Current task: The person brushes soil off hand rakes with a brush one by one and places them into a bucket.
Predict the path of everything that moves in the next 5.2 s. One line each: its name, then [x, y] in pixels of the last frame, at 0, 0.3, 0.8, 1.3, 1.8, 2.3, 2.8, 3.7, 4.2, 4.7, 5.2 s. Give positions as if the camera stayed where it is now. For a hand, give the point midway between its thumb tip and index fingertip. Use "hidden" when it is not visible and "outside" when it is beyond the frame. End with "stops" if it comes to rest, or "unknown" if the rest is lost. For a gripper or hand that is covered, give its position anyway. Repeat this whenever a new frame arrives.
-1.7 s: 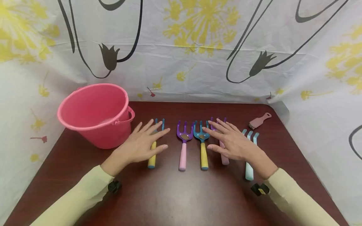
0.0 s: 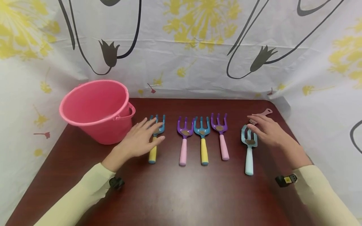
pink scrub brush: [261, 115] [261, 115] [261, 115] [260, 117] [260, 117] [260, 118] [264, 118] [263, 108] [250, 109] [233, 114] [226, 120]
left hand: [166, 131] [164, 133] [162, 136] [162, 138] [164, 140] [158, 140] [158, 142] [156, 144] [157, 144] [160, 141] [160, 141]
right hand: [252, 122] [260, 119] [270, 120] [272, 115] [268, 115] [268, 119] [272, 120] [271, 112] [255, 114] [242, 119] [236, 126]

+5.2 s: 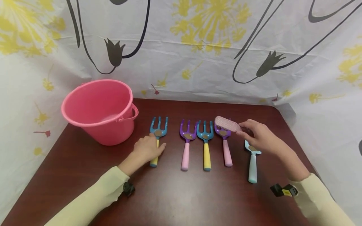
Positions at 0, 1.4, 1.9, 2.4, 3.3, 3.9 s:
pink scrub brush: [232, 126] [223, 132] [215, 131] [208, 127] [179, 123] [176, 119]
blue hand rake with yellow handle: [158, 140] [158, 133] stops
left hand: [162, 144] [162, 137] [166, 136] stops
right hand: [241, 132] [231, 139] [224, 137] [217, 131] [188, 124] [184, 120]

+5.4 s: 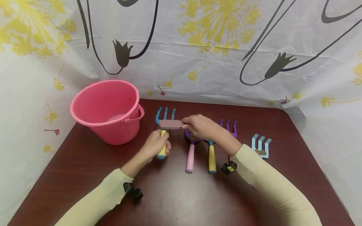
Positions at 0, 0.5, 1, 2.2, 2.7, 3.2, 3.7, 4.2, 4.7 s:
pink scrub brush: [176, 124] [178, 118] [178, 119] [179, 119] [179, 120] [178, 122] [181, 116] [179, 119] [177, 121]

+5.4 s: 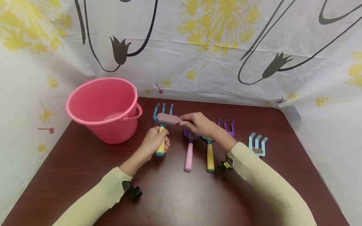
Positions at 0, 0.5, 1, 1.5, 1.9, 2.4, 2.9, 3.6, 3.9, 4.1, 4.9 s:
pink scrub brush: [174, 119] [175, 119] [178, 114] [179, 110] [182, 112] [187, 109] [188, 107] [177, 112] [170, 118] [167, 119] [177, 114]
blue hand rake with yellow handle: [162, 128] [162, 128] [162, 129] [161, 128] [160, 128] [158, 125] [156, 118] [155, 123] stops
left hand: [171, 133] [172, 134] [171, 133] [170, 133] [170, 133] [164, 131] [157, 128] [154, 132] [155, 132] [155, 133] [155, 135]
right hand: [184, 121] [184, 122] [186, 119] [186, 115] [190, 116] [195, 114] [196, 112] [185, 117] [179, 122] [177, 124] [183, 118]

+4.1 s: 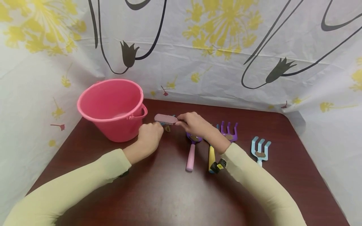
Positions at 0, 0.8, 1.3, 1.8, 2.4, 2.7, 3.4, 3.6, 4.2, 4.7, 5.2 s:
pink scrub brush: [171, 119] [180, 115] [182, 113] [192, 110] [201, 113] [202, 114] [203, 116] stops
blue hand rake with yellow handle: [160, 124] [159, 124] [159, 124] [159, 122] [157, 116] [156, 115] [153, 110] [152, 109] [151, 109] [146, 102] [141, 98]
left hand: [159, 132] [158, 135] [158, 136] [158, 133] [155, 128] [154, 126] [152, 123] [151, 123] [149, 122] [145, 118] [139, 116]
right hand: [181, 124] [187, 119] [189, 117] [199, 114] [207, 116] [209, 117] [210, 119] stops

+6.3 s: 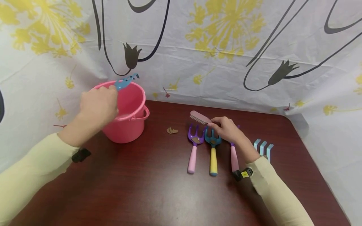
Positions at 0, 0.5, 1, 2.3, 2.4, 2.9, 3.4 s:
pink scrub brush: [205, 119] [205, 119] [205, 119] [207, 119] [207, 119] [210, 119] [212, 119]
blue hand rake with yellow handle: [116, 88] [114, 92] [120, 97] [123, 111] [123, 112] [123, 115] hidden
left hand: [117, 105] [113, 108] [117, 114] [121, 114] [121, 115] [121, 116] [135, 94]
right hand: [212, 124] [212, 124] [212, 124] [215, 124] [215, 124] [217, 123] [220, 123]

